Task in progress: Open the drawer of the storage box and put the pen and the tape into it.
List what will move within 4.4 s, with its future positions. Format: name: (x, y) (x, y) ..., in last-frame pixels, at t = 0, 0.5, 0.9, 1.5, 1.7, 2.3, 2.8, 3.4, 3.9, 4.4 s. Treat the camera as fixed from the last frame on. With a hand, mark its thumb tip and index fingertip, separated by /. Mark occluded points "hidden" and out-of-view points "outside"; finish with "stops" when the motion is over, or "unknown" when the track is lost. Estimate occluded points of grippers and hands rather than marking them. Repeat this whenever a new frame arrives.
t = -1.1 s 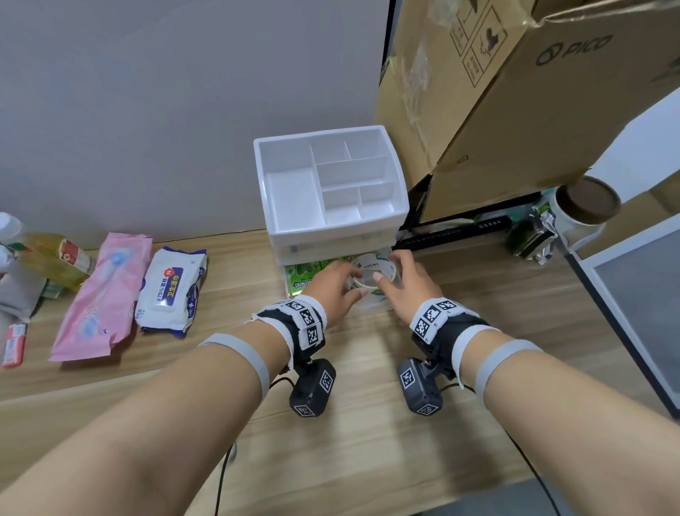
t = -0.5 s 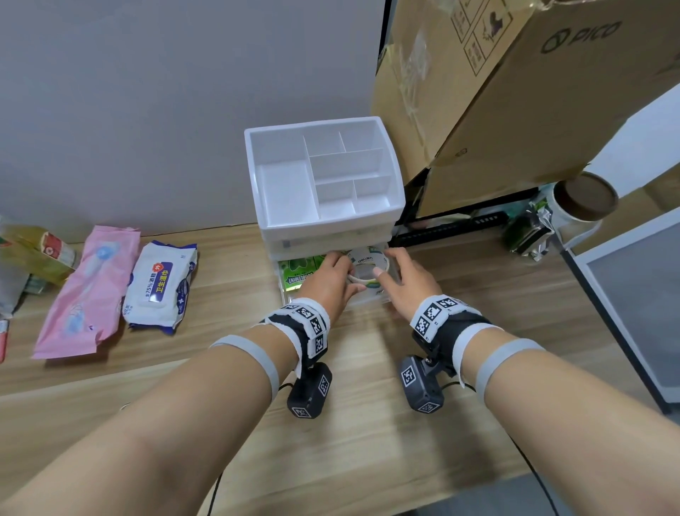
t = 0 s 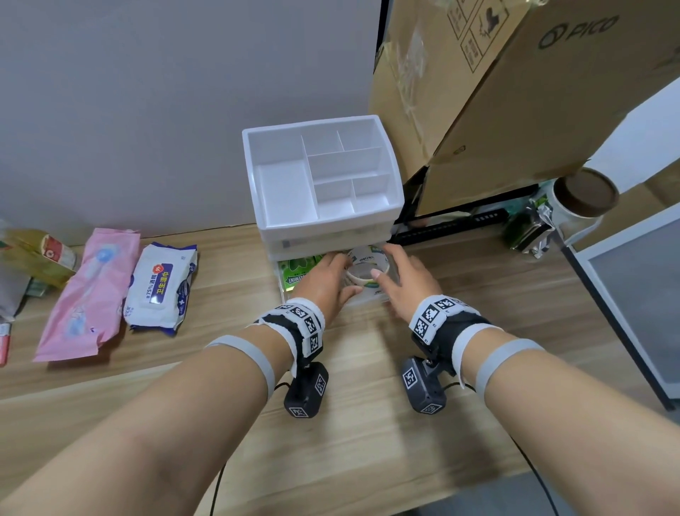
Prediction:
clear plastic drawer: (336, 281) (336, 281) (336, 281) (336, 281) (336, 281) (331, 288) (335, 286) (334, 277) (330, 269) (328, 266)
roll of tape: (367, 267) (366, 272) (368, 284) (370, 283) (370, 281) (356, 274) (356, 270) (354, 263) hidden hidden
green gum packet: (304, 271) (308, 267) (321, 264) (317, 272) (314, 272) (307, 268) (307, 266) (291, 265) hidden hidden
left hand: (360, 287)/(350, 265) (343, 288)/(334, 255) (339, 290)/(336, 263) (346, 292)/(326, 262) (345, 287)/(323, 269) (307, 301)/(312, 292) (304, 298)/(315, 278) (349, 303)/(338, 280) (290, 270)/(257, 269) (291, 254)/(272, 246)
right hand: (373, 271)/(380, 250) (371, 283)/(383, 282) (369, 284)/(388, 287) (370, 282)/(387, 287) (371, 278)/(388, 284) (355, 288)/(369, 280) (376, 285)/(398, 267) (392, 273)/(387, 272) (372, 267)/(394, 238) (363, 252)/(379, 223)

